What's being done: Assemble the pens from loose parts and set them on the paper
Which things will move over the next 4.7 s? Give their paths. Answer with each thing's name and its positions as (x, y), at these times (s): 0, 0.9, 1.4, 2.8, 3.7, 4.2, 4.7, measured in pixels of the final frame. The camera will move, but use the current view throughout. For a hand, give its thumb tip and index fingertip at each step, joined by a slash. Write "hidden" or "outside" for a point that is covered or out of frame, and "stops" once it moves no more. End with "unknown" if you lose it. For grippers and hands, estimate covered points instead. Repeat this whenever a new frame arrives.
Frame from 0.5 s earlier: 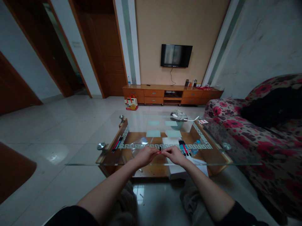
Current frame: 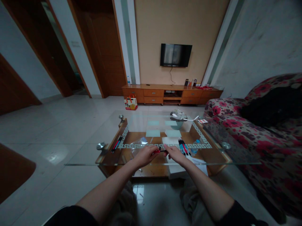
black pen tip section: (162, 151) (162, 149) (163, 149) (162, 145) (164, 144) stops
left hand: (158, 154)/(159, 153) (158, 154)/(159, 153) (158, 153)/(159, 153) (157, 152)/(161, 145) (157, 153)/(160, 148) (157, 153)/(161, 144) (157, 153)/(161, 145)
right hand: (164, 146)/(164, 156) (164, 147)/(164, 153) (163, 148)/(163, 148) (166, 143)/(165, 143) (168, 141)/(168, 143) stops

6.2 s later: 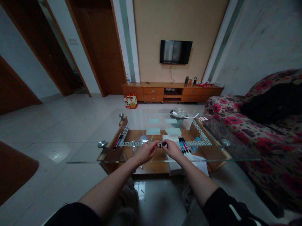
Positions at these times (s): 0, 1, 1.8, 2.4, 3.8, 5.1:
left hand: (156, 149)/(160, 143) (156, 148)/(160, 143) (156, 149)/(162, 143) (156, 148)/(160, 142) (156, 148)/(160, 142) (153, 144)/(152, 144)
right hand: (164, 147)/(162, 144) (165, 148)/(163, 144) (164, 143)/(164, 143) (169, 140)/(169, 141) (169, 144)/(168, 144) (172, 146)/(172, 148)

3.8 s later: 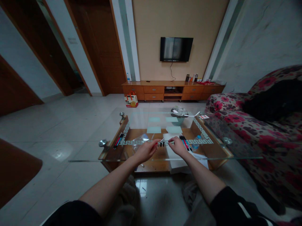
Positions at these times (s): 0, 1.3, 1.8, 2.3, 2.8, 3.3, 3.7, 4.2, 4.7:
red pen barrel: (154, 145) (152, 141) (153, 142) (154, 143) (154, 142) (153, 140) (152, 139) (151, 138) (148, 140)
left hand: (156, 147)/(161, 141) (153, 143)/(152, 142) (154, 144)/(153, 143) (154, 145)/(155, 144) (154, 145)/(156, 143) (160, 146)/(163, 145) (159, 145)/(164, 144) (154, 140)/(155, 138) (151, 142)/(151, 139)
right hand: (169, 143)/(169, 142) (173, 144)/(173, 146) (172, 149)/(172, 150) (172, 147)/(171, 148) (174, 143)/(172, 142) (167, 147)/(164, 147) (167, 148)/(164, 145) (174, 142)/(172, 140) (173, 143)/(174, 140)

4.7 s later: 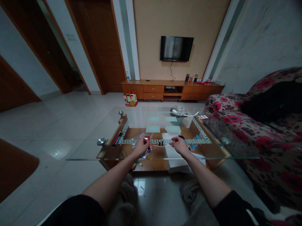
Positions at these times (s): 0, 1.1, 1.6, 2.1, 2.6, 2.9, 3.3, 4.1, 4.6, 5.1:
red pen barrel: (147, 139) (151, 142) (151, 142) (151, 142) (151, 142) (150, 143) (150, 143) (148, 138) (157, 144) (159, 145)
left hand: (150, 142)/(149, 138) (144, 138)/(143, 135) (145, 142)/(142, 135) (145, 142)/(142, 135) (148, 141)/(148, 134) (152, 146)/(155, 142) (152, 145)/(154, 140) (149, 141)/(151, 134) (160, 148)/(161, 142) (161, 149)/(163, 146)
right hand: (172, 142)/(172, 140) (180, 138)/(178, 139) (175, 138)/(173, 140) (178, 140)/(177, 141) (172, 144)/(170, 143) (173, 146)/(171, 145) (171, 146)/(170, 146) (173, 139)/(171, 138) (168, 140)/(166, 140) (165, 142)/(163, 142)

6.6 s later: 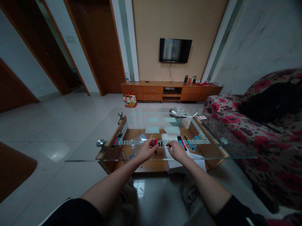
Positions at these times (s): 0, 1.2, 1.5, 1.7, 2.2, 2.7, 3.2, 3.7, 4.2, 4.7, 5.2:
thin white pen refill: hidden (160, 148) (159, 147) (159, 148) (158, 145) (158, 143) (164, 142) (165, 142) (165, 141) (163, 143) (162, 144)
left hand: (159, 146)/(158, 143) (154, 143)/(153, 141) (154, 142)/(153, 141) (154, 143)/(153, 141) (155, 143)/(154, 141) (156, 143)/(155, 141) (160, 148)/(160, 146) (160, 149)/(161, 146) (160, 149)/(161, 146) (161, 149)/(162, 150) (160, 148)/(161, 151)
right hand: (169, 148)/(167, 146) (168, 150)/(167, 150) (168, 151)/(167, 151) (168, 151)/(168, 151) (167, 147)/(166, 148) (165, 142)/(166, 141) (171, 135)/(171, 136) (171, 135)/(170, 136) (172, 135)/(172, 135) (166, 140)/(165, 139) (165, 142)/(164, 142)

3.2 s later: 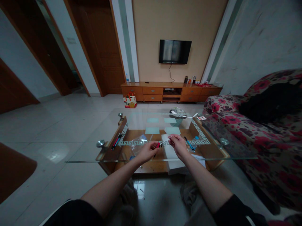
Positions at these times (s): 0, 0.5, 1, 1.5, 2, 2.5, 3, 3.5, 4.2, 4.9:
left hand: (160, 149)/(161, 146) (160, 150)/(161, 146) (160, 149)/(161, 146) (161, 149)/(162, 150) (160, 149)/(161, 151) (160, 147)/(161, 148) (160, 147)/(161, 148) (163, 152)/(162, 153) (161, 152)/(163, 147) (160, 150)/(162, 146)
right hand: (171, 136)/(171, 137) (171, 136)/(171, 136) (172, 135)/(172, 136) (166, 140)/(165, 140) (165, 142)/(164, 143) (165, 141)/(164, 142) (165, 141)/(164, 142) (164, 143)/(164, 145) (162, 145)/(165, 147) (164, 143)/(164, 143)

